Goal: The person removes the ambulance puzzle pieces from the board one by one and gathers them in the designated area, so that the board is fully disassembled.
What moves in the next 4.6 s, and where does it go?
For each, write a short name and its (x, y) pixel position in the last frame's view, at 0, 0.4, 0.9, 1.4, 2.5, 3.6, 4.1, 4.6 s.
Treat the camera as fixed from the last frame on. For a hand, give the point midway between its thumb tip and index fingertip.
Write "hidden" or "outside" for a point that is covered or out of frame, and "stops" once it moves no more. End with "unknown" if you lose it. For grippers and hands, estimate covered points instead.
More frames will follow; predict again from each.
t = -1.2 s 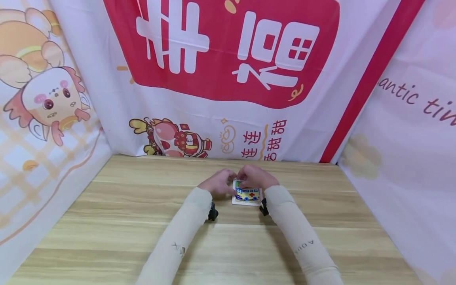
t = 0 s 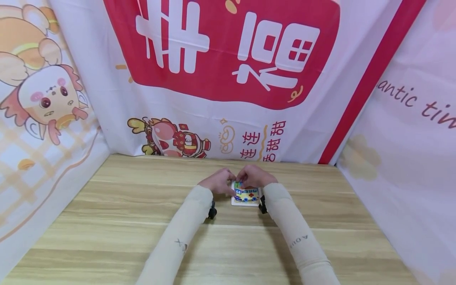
green corner puzzle piece: (238, 185) (239, 185) (239, 184) (239, 185) (264, 179) (276, 187) stops
right hand: (236, 185) (236, 184) (237, 184) (236, 183) (262, 177) (274, 183) (274, 183) (262, 179)

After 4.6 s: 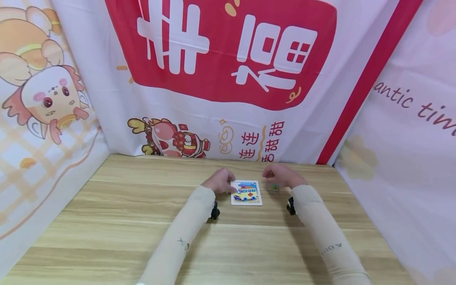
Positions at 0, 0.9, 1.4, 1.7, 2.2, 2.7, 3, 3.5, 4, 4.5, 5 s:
blue and red edge puzzle piece: (246, 185) (244, 185) (245, 185) (245, 186) (245, 185) (245, 184) (245, 184) (250, 180) (277, 178) (294, 186) (292, 187)
right hand: (260, 179) (243, 186) (243, 186) (245, 186) (245, 186) (245, 185) (244, 182) (249, 179) (275, 176) (293, 182) (292, 185)

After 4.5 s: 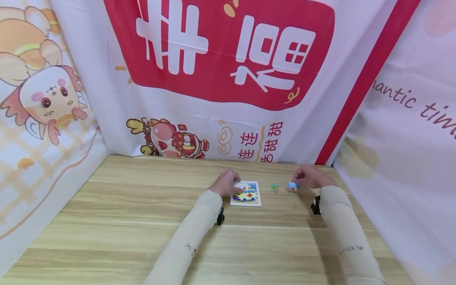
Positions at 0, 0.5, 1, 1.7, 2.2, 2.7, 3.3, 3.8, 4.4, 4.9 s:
right hand: (292, 182) (291, 185) (289, 185) (272, 184) (251, 186) (250, 188) (251, 188) (251, 187) (250, 183) (251, 182)

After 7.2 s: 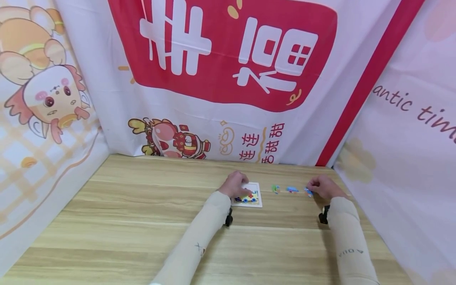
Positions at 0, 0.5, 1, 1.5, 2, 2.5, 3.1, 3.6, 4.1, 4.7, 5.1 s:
ambulance windshield puzzle piece: hidden hidden (239, 193) (239, 193) (239, 193) (238, 192) (239, 192) (241, 190) (259, 192) (281, 201) (280, 202)
left hand: (247, 187) (247, 187) (241, 185) (234, 191) stops
right hand: (305, 188) (292, 183) (253, 184) (238, 192) (239, 193) (239, 193) (238, 191) (239, 188) (258, 189) (281, 198) (278, 199)

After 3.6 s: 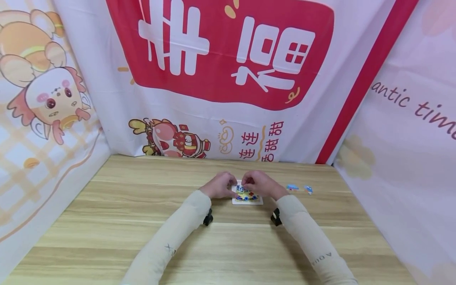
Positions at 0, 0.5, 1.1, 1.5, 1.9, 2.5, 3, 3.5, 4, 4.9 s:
ambulance windshield puzzle piece: (241, 188) (259, 190) (281, 199) stops
right hand: (240, 186) (258, 187) (281, 196) (278, 196) (277, 196) (275, 195) (255, 188) (246, 188) stops

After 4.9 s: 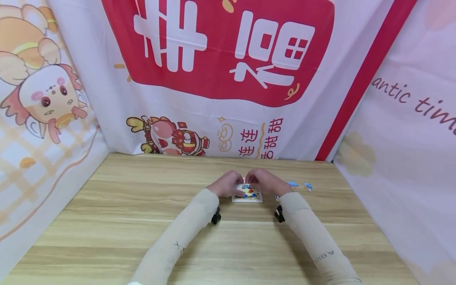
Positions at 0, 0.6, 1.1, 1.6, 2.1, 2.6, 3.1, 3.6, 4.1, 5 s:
yellow and blue center puzzle piece: (246, 188) (252, 182) (284, 186) (300, 199) (296, 198) (295, 199) hidden hidden hidden hidden
right hand: (245, 183) (251, 179) (283, 182) (297, 191) (292, 192) (280, 188) (253, 187) (251, 189) (251, 190) (252, 186)

